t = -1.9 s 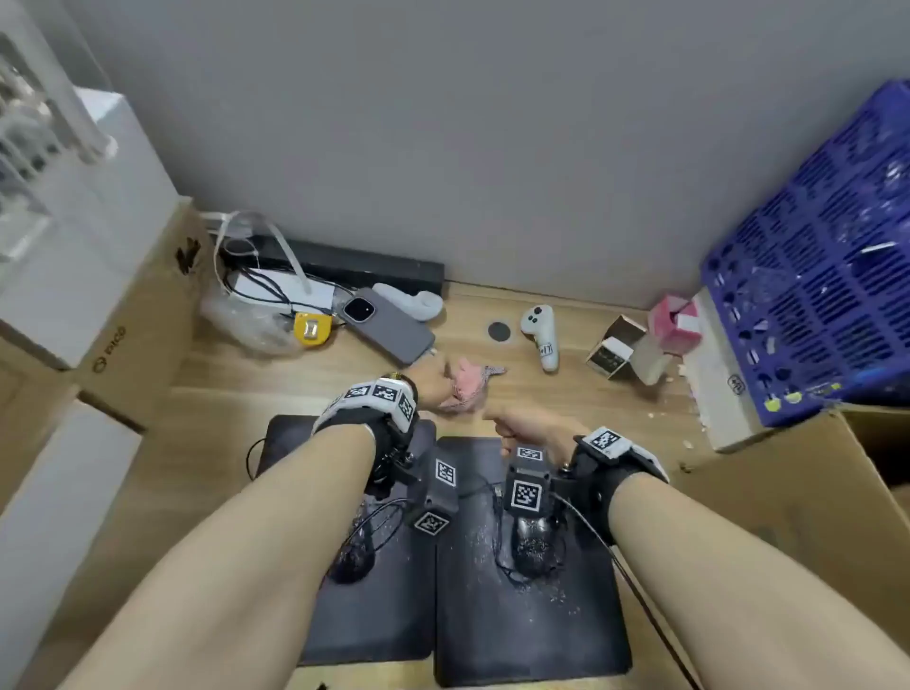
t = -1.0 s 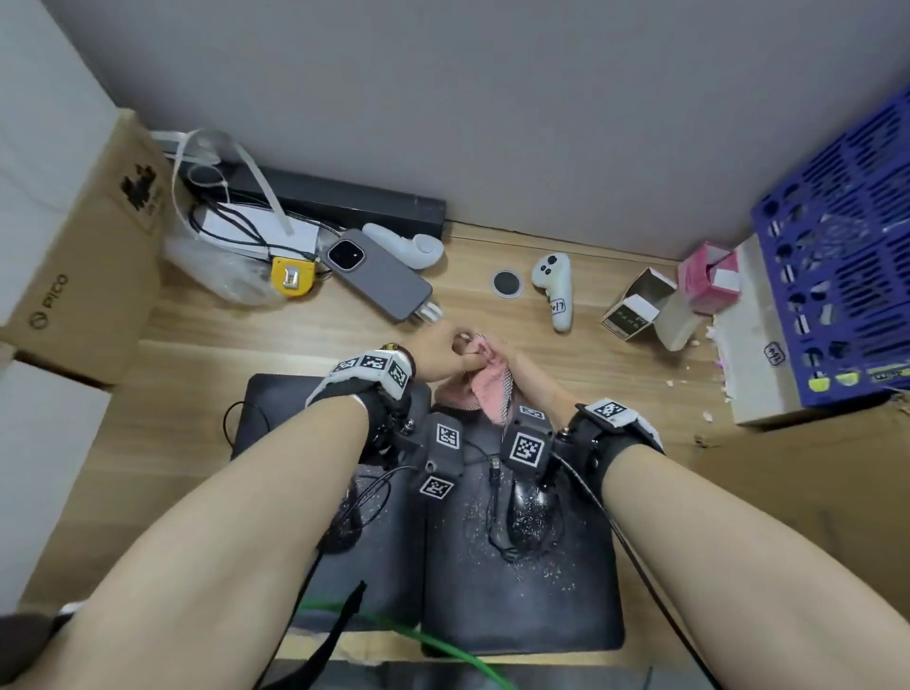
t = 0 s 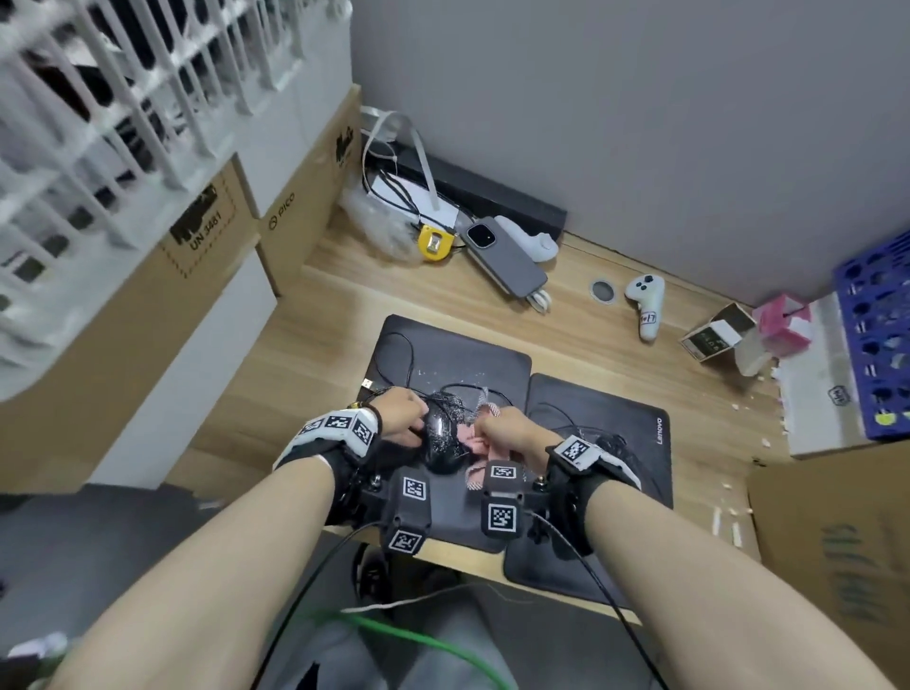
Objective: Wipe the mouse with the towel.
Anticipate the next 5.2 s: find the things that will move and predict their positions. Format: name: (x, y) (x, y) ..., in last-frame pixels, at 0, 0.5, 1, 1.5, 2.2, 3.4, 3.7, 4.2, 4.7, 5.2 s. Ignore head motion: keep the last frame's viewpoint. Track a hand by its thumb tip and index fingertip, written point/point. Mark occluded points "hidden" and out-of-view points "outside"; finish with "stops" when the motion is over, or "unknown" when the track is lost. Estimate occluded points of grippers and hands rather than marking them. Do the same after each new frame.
pink towel: (478, 441) (479, 445) (495, 437) (543, 410) (517, 406) (526, 380) (492, 364) (522, 353) (482, 368) (471, 347)
black wired mouse: (442, 435) (457, 413) (456, 405) (430, 394) (440, 392) (478, 388) (471, 384) (461, 384) (460, 367) (473, 367)
left hand: (420, 410)/(428, 415) (442, 407)/(448, 408) (459, 393)/(452, 405) (441, 373)/(432, 369) (447, 363)/(455, 381) (482, 355)/(499, 370) (481, 343)/(501, 359) (463, 348)/(480, 356) (468, 332)/(499, 346) (454, 321)/(491, 321)
right hand: (487, 435)/(484, 425) (494, 441)/(497, 433) (504, 430)/(504, 425) (546, 392)/(533, 394) (526, 395)/(510, 389) (526, 324)/(532, 331) (496, 358)/(481, 338) (532, 332)/(527, 330) (465, 393)/(488, 371) (453, 348)/(463, 329)

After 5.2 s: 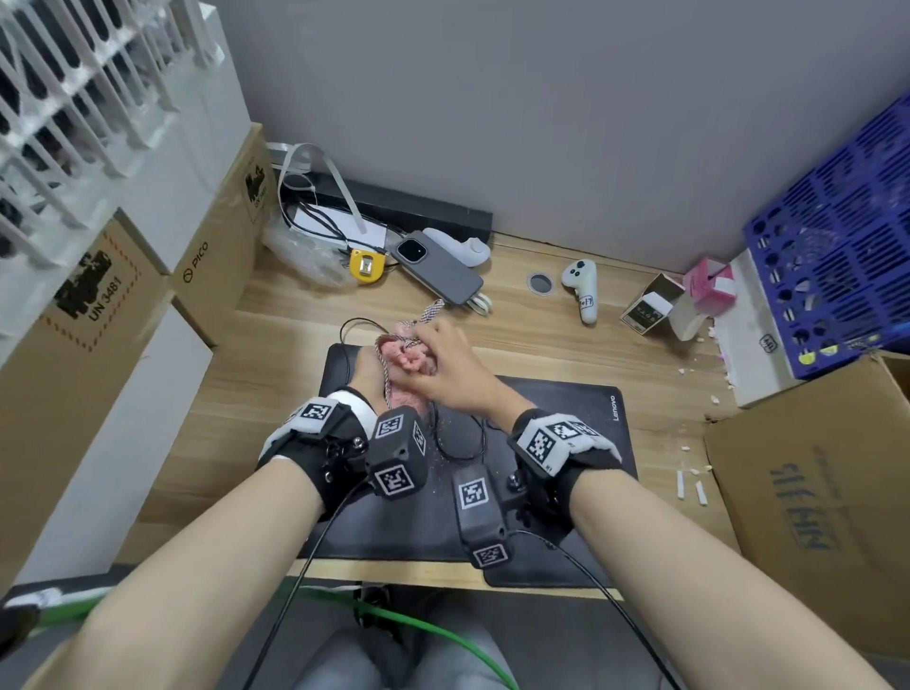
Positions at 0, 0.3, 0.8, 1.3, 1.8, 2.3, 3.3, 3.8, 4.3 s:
pink towel: (407, 364) (435, 353) (418, 352) (408, 359) (401, 364) (423, 318) (380, 370) (400, 342) (425, 315)
black wired mouse: (413, 383) (421, 381) (399, 375) (392, 370) (400, 364) (409, 359) (404, 368) (402, 373) (418, 375)
left hand: (388, 342)/(424, 335) (424, 345)/(453, 349) (406, 337)/(435, 348) (408, 327)/(429, 336) (393, 322)/(426, 336) (403, 333)/(429, 332) (431, 368)/(426, 351) (393, 324)/(416, 333) (418, 338)/(441, 348)
right hand: (388, 369)/(397, 348) (424, 331)/(432, 328) (416, 327)/(410, 327) (400, 332)/(398, 323) (393, 355)/(375, 343) (421, 333)/(413, 304) (382, 363)/(358, 340) (399, 337)/(387, 309) (412, 326)/(412, 309)

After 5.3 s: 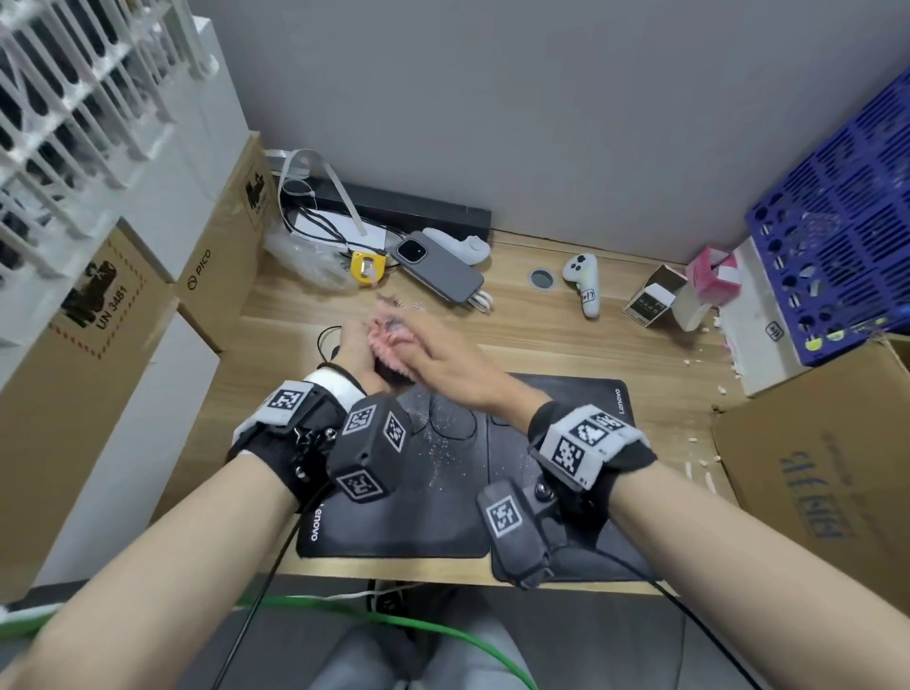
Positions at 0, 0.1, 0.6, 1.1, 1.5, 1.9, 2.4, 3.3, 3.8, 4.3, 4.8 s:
pink towel: (392, 344) (398, 341) (450, 305) (414, 312) (420, 306) (410, 323) (402, 358) (410, 340) (423, 311) (446, 296) (458, 310)
black wired mouse: (394, 368) (396, 366) (424, 347) (402, 345) (404, 338) (411, 356) hidden hidden (418, 348) (431, 343) (401, 323)
left hand: (386, 315)/(418, 318) (390, 320)/(418, 324) (412, 319)/(443, 320) (388, 314)/(418, 312) (392, 308)/(423, 308) (406, 317)/(431, 322) (386, 314)/(405, 322) (402, 270)/(443, 272) (415, 292)/(439, 299) (434, 296)/(458, 305) (380, 300)/(406, 302)
right hand: (401, 343)/(379, 311) (411, 338)/(384, 310) (455, 310)/(433, 288) (432, 320)/(405, 294) (432, 310)/(410, 281) (430, 321)/(403, 299) (403, 357)/(380, 338) (407, 345)/(387, 315) (413, 312)/(402, 286) (440, 296)/(434, 281) (453, 292)/(446, 287)

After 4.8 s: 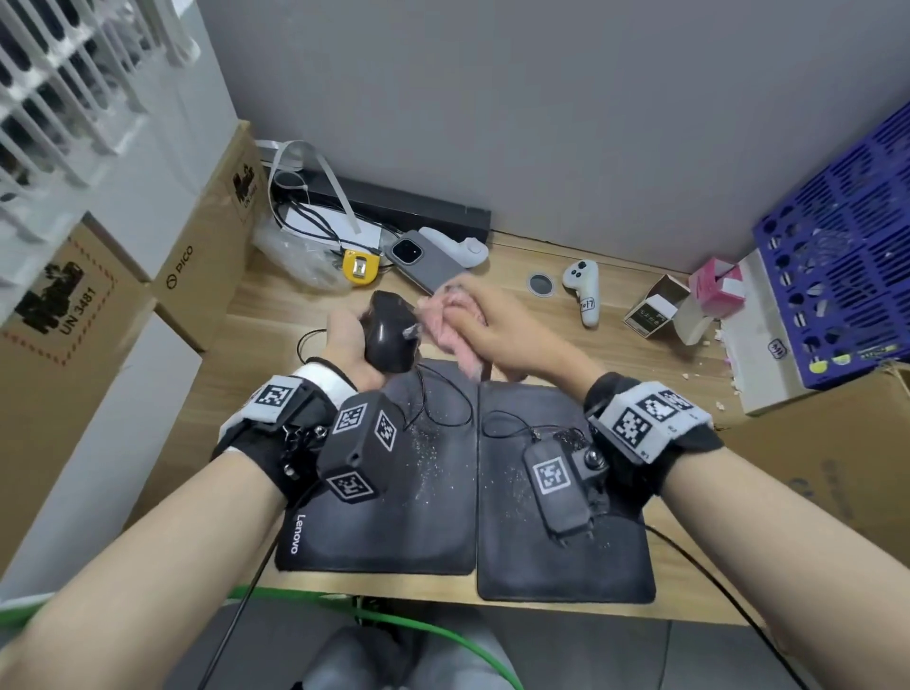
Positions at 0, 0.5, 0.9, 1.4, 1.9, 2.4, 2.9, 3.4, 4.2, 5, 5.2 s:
pink towel: (449, 324) (391, 324) (395, 316) (375, 349) (448, 295) (459, 305) (451, 311) (439, 321) (425, 332) (421, 331) (444, 310)
black wired mouse: (390, 333) (383, 350) (389, 356) (398, 345) (407, 334) (409, 336) (409, 348) (400, 338) (390, 300) (388, 306) (401, 329)
left hand: (369, 308)/(396, 312) (370, 310)/(399, 307) (384, 304)/(409, 311) (365, 312)/(378, 318) (397, 304)/(433, 310) (409, 294)/(435, 307) (401, 310)/(430, 319) (389, 317)/(418, 307) (383, 269)/(413, 276) (377, 277)/(403, 284) (394, 296)/(422, 299)
right hand: (445, 306)/(438, 299) (379, 334)/(381, 321) (377, 313)/(375, 309) (358, 361)/(359, 352) (437, 282)/(431, 275) (457, 290)/(446, 287) (439, 302)/(433, 296) (432, 312)/(432, 304) (416, 314)/(419, 314) (413, 315)/(418, 321) (434, 294)/(438, 304)

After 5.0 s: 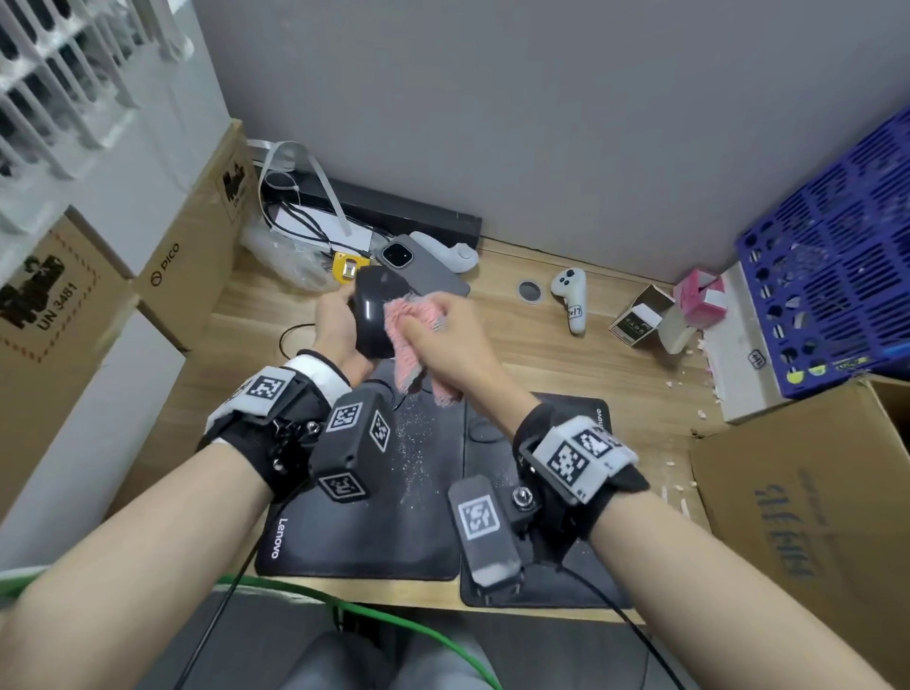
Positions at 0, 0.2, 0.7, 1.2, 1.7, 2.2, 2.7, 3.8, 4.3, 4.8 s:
pink towel: (409, 334) (433, 313) (441, 309) (423, 300) (432, 290) (412, 319) (379, 371) (424, 309) (393, 353) (398, 347)
black wired mouse: (377, 309) (389, 332) (394, 329) (379, 316) (376, 303) (362, 307) (355, 309) (376, 335) (363, 359) (368, 356)
left hand: (367, 280)/(393, 286) (383, 298)/(411, 302) (390, 297)/(419, 305) (371, 286)/(409, 281) (366, 271)/(397, 271) (342, 262)/(370, 280) (335, 271)/(356, 263) (378, 286)/(396, 312) (379, 306)/(401, 323) (378, 308)/(401, 317)
right hand: (402, 318)/(407, 323) (424, 297)/(427, 307) (426, 288)/(432, 299) (408, 282)/(414, 290) (425, 257)/(432, 267) (402, 296)/(409, 299) (369, 367)/(378, 362) (418, 299)/(424, 285) (367, 350)/(370, 326) (373, 328)/(379, 319)

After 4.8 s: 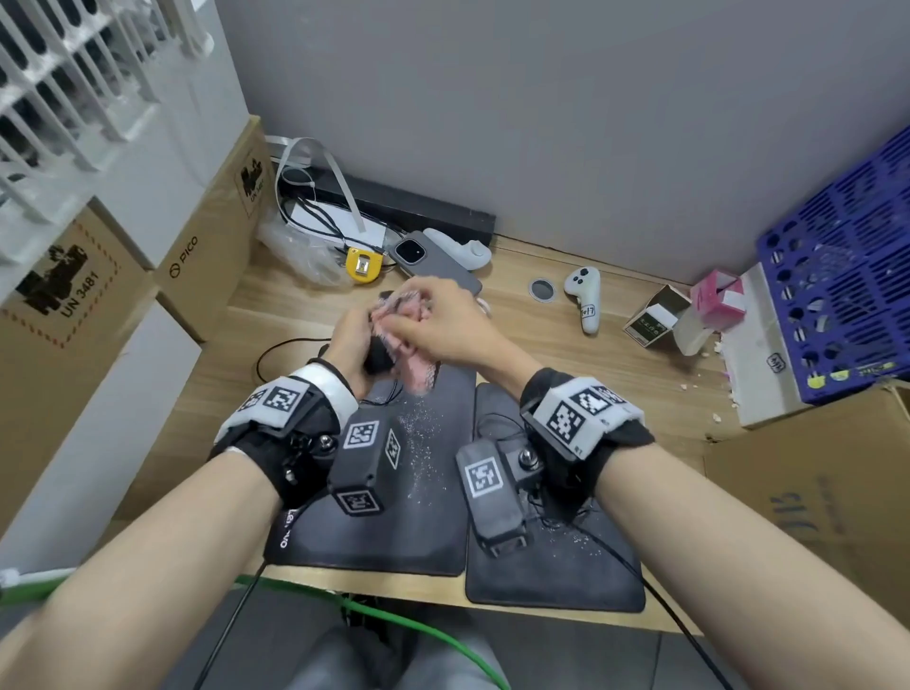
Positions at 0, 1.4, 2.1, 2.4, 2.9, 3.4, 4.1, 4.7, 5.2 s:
pink towel: (408, 341) (435, 343) (454, 329) (454, 329) (463, 338) (468, 335) (452, 342) (446, 374) (441, 359)
black wired mouse: (378, 350) (391, 354) (401, 343) (401, 349) (392, 341) (409, 358) (392, 345) (385, 329) (380, 350)
left hand: (389, 302)/(411, 312) (410, 314)/(412, 333) (421, 318)/(427, 321) (422, 324)/(431, 325) (403, 315)/(409, 325) (430, 333)/(438, 337) (414, 319)/(422, 331) (401, 303)/(408, 308) (402, 325)/(408, 316)
right hand: (383, 321)/(389, 313) (420, 331)/(425, 325) (451, 314)/(455, 320) (454, 314)/(461, 322) (462, 319)/(467, 323) (456, 301)/(463, 308) (447, 309)/(455, 314) (434, 349)/(440, 347) (428, 330)/(432, 332)

